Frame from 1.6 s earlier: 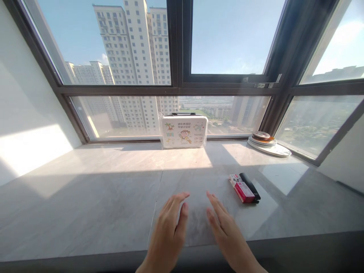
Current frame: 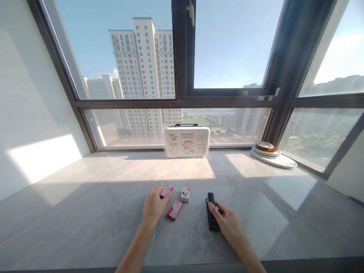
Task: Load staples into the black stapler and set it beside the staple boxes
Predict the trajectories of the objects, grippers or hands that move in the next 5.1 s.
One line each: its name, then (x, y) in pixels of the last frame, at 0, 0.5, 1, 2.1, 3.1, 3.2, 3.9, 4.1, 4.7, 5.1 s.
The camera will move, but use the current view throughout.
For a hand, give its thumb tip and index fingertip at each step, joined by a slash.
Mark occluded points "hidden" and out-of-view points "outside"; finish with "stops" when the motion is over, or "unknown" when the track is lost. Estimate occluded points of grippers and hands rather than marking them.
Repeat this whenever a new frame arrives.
black stapler: (212, 212) (211, 213) (209, 208) (201, 206) (201, 206) (201, 206) (201, 207) (200, 206) (189, 207) (191, 206)
pink staple box: (175, 209) (164, 208) (153, 214) (153, 214) (153, 214) (153, 214) (153, 214) (153, 214) (153, 214) (155, 212)
red and pink staple box: hidden (175, 207) (188, 221) (189, 225) (180, 226) (180, 227) (192, 224) (192, 224) (192, 224) (160, 221)
left hand: (169, 191)/(167, 190) (172, 210)/(174, 200) (188, 228)/(187, 212) (183, 235)/(184, 222) (179, 235)/(182, 222) (179, 235)/(182, 223) (183, 218)/(185, 221) (183, 216)/(186, 221) (195, 230)/(192, 224) (162, 223)/(158, 221)
right hand: (212, 204)/(210, 204) (209, 209)/(209, 206) (211, 210)/(207, 202) (197, 217)/(200, 227) (185, 224)/(183, 227) (188, 227)/(185, 230) (208, 213)/(216, 226) (218, 200)/(216, 199) (191, 211)/(190, 203) (191, 207)/(193, 203)

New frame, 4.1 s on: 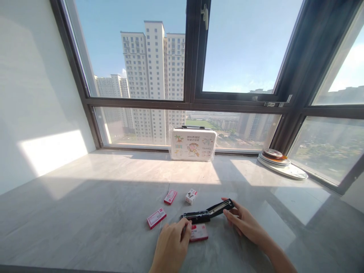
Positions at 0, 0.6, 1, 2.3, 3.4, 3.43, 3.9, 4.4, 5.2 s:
black stapler: (206, 214) (194, 214) (196, 213) (213, 221) (181, 216) (179, 216) (155, 206) (159, 207) (159, 207)
small white staple box: (191, 196) (191, 196) (191, 196) (191, 200) (172, 204) (170, 204) (151, 195) (153, 195) (154, 195)
pink staple box: (170, 197) (170, 197) (170, 197) (182, 199) (161, 203) (161, 203) (144, 194) (147, 194) (147, 194)
red and pink staple box: (198, 232) (198, 232) (165, 227) hidden hidden hidden hidden hidden hidden
left hand: (189, 225)/(191, 230) (201, 241)/(199, 234) (166, 230)/(162, 227) (192, 213)/(192, 200) (167, 217)/(169, 204) (166, 217)/(168, 204) (147, 204)/(153, 197) (151, 204)/(155, 198) (151, 205)/(155, 198)
right hand: (227, 210)/(223, 208) (197, 219)/(196, 210) (197, 215)/(199, 210) (210, 209)/(213, 217) (177, 207)/(181, 213) (176, 207)/(180, 213) (154, 206)/(151, 212) (158, 206)/(155, 214) (159, 207)/(156, 216)

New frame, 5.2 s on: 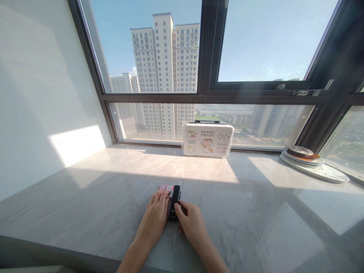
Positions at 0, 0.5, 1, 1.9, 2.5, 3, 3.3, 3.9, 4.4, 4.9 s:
left hand: (168, 201)/(172, 194) (168, 201)/(171, 192) (211, 224)/(211, 206) (212, 214)/(209, 198) (214, 219)/(210, 201) (214, 222)/(211, 204) (213, 220)/(210, 203) (212, 221)/(208, 203) (213, 221)/(209, 202) (217, 223)/(212, 204)
right hand: (176, 203)/(173, 213) (178, 205)/(174, 209) (229, 207)/(223, 199) (220, 217)/(219, 201) (221, 221)/(219, 203) (221, 222)/(221, 205) (221, 221)/(220, 204) (217, 222)/(217, 204) (218, 220)/(217, 203) (223, 222)/(221, 205)

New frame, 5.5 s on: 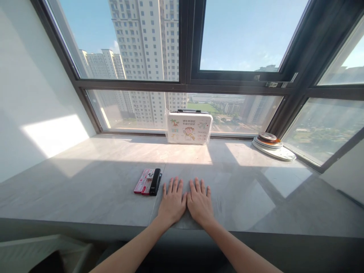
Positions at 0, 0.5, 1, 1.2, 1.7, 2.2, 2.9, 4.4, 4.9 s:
black stapler: (155, 182) (155, 182) (155, 182) (155, 182) (155, 182) (155, 182) (179, 193) (189, 183) (189, 183)
red and pink staple box: (147, 187) (147, 187) (147, 187) (147, 187) (147, 187) (147, 187) (147, 187) (191, 199) (181, 199)

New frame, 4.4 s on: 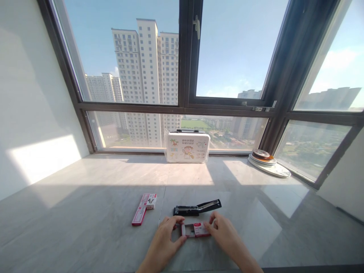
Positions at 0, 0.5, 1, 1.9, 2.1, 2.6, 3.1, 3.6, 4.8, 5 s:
black stapler: (197, 209) (197, 209) (197, 209) (192, 210) (192, 211) (195, 210) (188, 211) (191, 209) (197, 224) (197, 225)
red and pink staple box: (199, 229) (188, 231) (193, 233) (192, 232) (192, 232) (192, 232) (192, 232) (192, 232) (189, 232) (189, 233)
left hand: (182, 237)/(185, 221) (181, 239)/(184, 223) (185, 229)/(186, 225) (178, 219)/(178, 214) (179, 219)/(178, 214) (179, 219)/(177, 214) (180, 219)/(178, 214) (172, 222)/(177, 212) (190, 249)/(191, 223) (190, 249)/(191, 223)
right hand: (207, 224)/(209, 226) (194, 227)/(190, 229) (201, 240)/(200, 232) (183, 211)/(181, 210) (186, 211)/(187, 209) (190, 217)/(191, 215) (191, 200)/(192, 199) (187, 212)/(190, 206) (196, 220)/(196, 216) (196, 221)/(196, 217)

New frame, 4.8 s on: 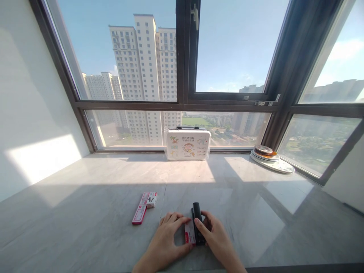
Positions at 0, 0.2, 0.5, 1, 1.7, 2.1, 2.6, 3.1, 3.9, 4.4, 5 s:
black stapler: (198, 223) (198, 224) (198, 225) (197, 224) (197, 223) (195, 223) (194, 222) (195, 221) (193, 221) (226, 212) (259, 210)
small white staple box: (152, 199) (152, 199) (152, 199) (152, 199) (152, 199) (152, 199) (152, 199) (152, 199) (183, 207) (212, 201) (241, 200)
pink staple box: (144, 199) (144, 199) (144, 199) (144, 199) (144, 199) (146, 199) (160, 230) (188, 225) (185, 225) (220, 216) (253, 214)
pink staple box: (139, 215) (139, 215) (139, 215) (158, 230) (189, 229) (186, 229) (186, 229) (186, 232) (184, 238) (219, 225) (252, 222)
red and pink staple box: (190, 232) (190, 233) (187, 239) (187, 239) (187, 239) (187, 239) (187, 239) (185, 240) (183, 242) (219, 230) (251, 226)
left hand: (191, 249)/(191, 222) (191, 249)/(192, 222) (159, 218)/(163, 207) (158, 241)/(160, 232) (192, 253)/(191, 213) (149, 198)/(153, 187) (160, 240)/(159, 219) (193, 243)/(186, 207) (185, 204)/(181, 221) (218, 201)/(210, 220) (244, 199)/(240, 216)
right hand: (197, 219)/(197, 215) (197, 220)/(198, 215) (204, 220)/(202, 215) (200, 225)/(200, 218) (199, 224)/(200, 213) (202, 221)/(201, 211) (196, 224)/(195, 220) (198, 223)/(198, 215) (191, 243)/(186, 223) (226, 234)/(222, 223) (264, 232)/(256, 217)

